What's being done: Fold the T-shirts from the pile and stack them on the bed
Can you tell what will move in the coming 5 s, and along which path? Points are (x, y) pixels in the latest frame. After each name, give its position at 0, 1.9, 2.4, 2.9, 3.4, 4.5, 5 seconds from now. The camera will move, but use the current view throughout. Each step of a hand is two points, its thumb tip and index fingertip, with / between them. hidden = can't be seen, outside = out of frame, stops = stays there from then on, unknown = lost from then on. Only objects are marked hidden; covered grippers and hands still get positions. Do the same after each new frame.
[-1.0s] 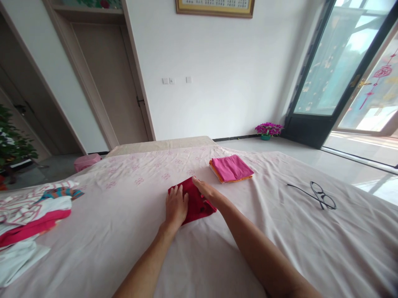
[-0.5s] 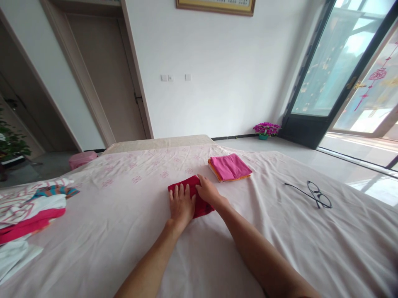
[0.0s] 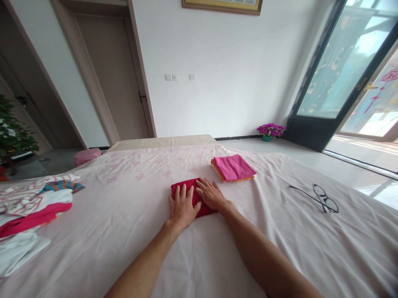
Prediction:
dark red T-shirt: (195, 199) (196, 185) (235, 164) (235, 164) (232, 164) stops
left hand: (199, 202)/(192, 186) (151, 220)/(157, 210) stops
right hand: (198, 190)/(196, 182) (203, 176)/(203, 173) (236, 163)/(236, 160) (236, 166)/(235, 164) (237, 165)/(234, 160) (229, 175)/(222, 163) (226, 176)/(223, 163)

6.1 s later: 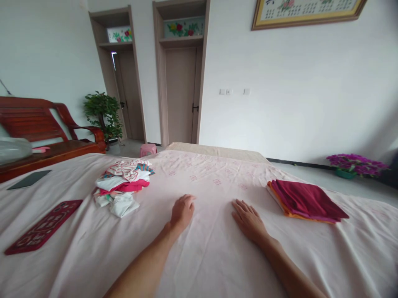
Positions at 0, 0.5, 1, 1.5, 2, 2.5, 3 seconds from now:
white shirt with red stripes: (126, 168) (128, 166) (162, 185) (198, 206) (214, 212) (227, 225) (231, 215)
left hand: (189, 204)/(195, 198) (132, 174)/(129, 175) unknown
right hand: (234, 213)/(232, 203) (235, 213)/(232, 203) (235, 214)/(233, 204) (237, 214)/(231, 208) (248, 198)/(245, 202) (260, 191)/(256, 192) (270, 193)/(270, 187)

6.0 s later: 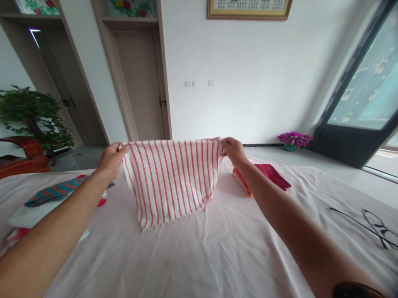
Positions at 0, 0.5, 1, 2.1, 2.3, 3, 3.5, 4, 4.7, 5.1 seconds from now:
white shirt with red stripes: (174, 180) (179, 185) (179, 201) (182, 202) (181, 201) (179, 202) (176, 202) (182, 202) stops
right hand: (220, 144)/(220, 146) (227, 192)/(223, 189) unknown

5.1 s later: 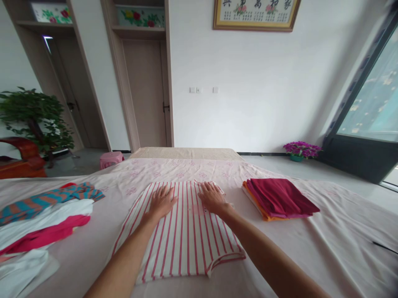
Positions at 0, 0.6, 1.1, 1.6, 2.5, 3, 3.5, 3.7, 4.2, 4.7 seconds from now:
left hand: (176, 197)/(172, 189) (176, 197)/(172, 188) (175, 198)/(171, 190) (130, 218)/(135, 210) (149, 223)/(153, 217) (143, 230)/(147, 223) (138, 226)/(142, 216) (143, 226)/(142, 212) (146, 231)/(149, 228) (122, 234)/(121, 239)
right hand: (199, 193)/(201, 184) (188, 190)/(191, 181) (201, 188)/(206, 179) (189, 208)/(189, 196) (162, 205)/(161, 210) (154, 217)/(158, 212) unknown

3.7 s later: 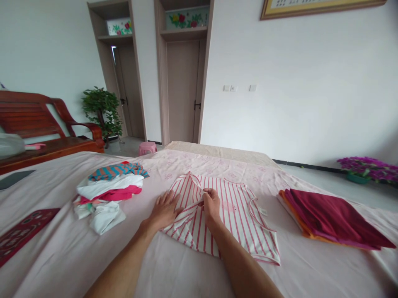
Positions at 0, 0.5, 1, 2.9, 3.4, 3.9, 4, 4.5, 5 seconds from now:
white shirt with red stripes: (220, 214) (216, 214) (213, 213) (214, 216) (209, 213) (212, 215) stops
left hand: (181, 207)/(179, 196) (187, 211)/(188, 210) (169, 208)/(167, 212) unknown
right hand: (205, 196)/(204, 190) (196, 194)/(196, 187) (185, 209)/(182, 200) (203, 194)/(203, 185) (233, 210)/(235, 199) (226, 232)/(227, 212) (224, 244)/(223, 220) (263, 251)/(255, 238) (285, 262)/(267, 255)

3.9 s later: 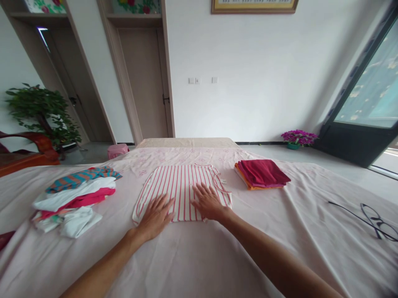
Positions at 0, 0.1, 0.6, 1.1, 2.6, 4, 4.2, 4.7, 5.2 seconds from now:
left hand: (171, 211)/(173, 198) (170, 216)/(173, 201) (141, 225)/(148, 218) (138, 222)/(143, 220) (150, 192)/(147, 191) (154, 188)/(154, 184) (157, 176)/(158, 172) (158, 176)/(159, 171) (151, 183)/(154, 182)
right hand: (193, 200)/(194, 187) (192, 208)/(191, 193) (218, 204)/(215, 199) (232, 207)/(221, 206) (222, 187)/(224, 187) (215, 182)/(212, 180) (213, 172)/(210, 172) (211, 170)/(207, 169) (218, 174)/(213, 175)

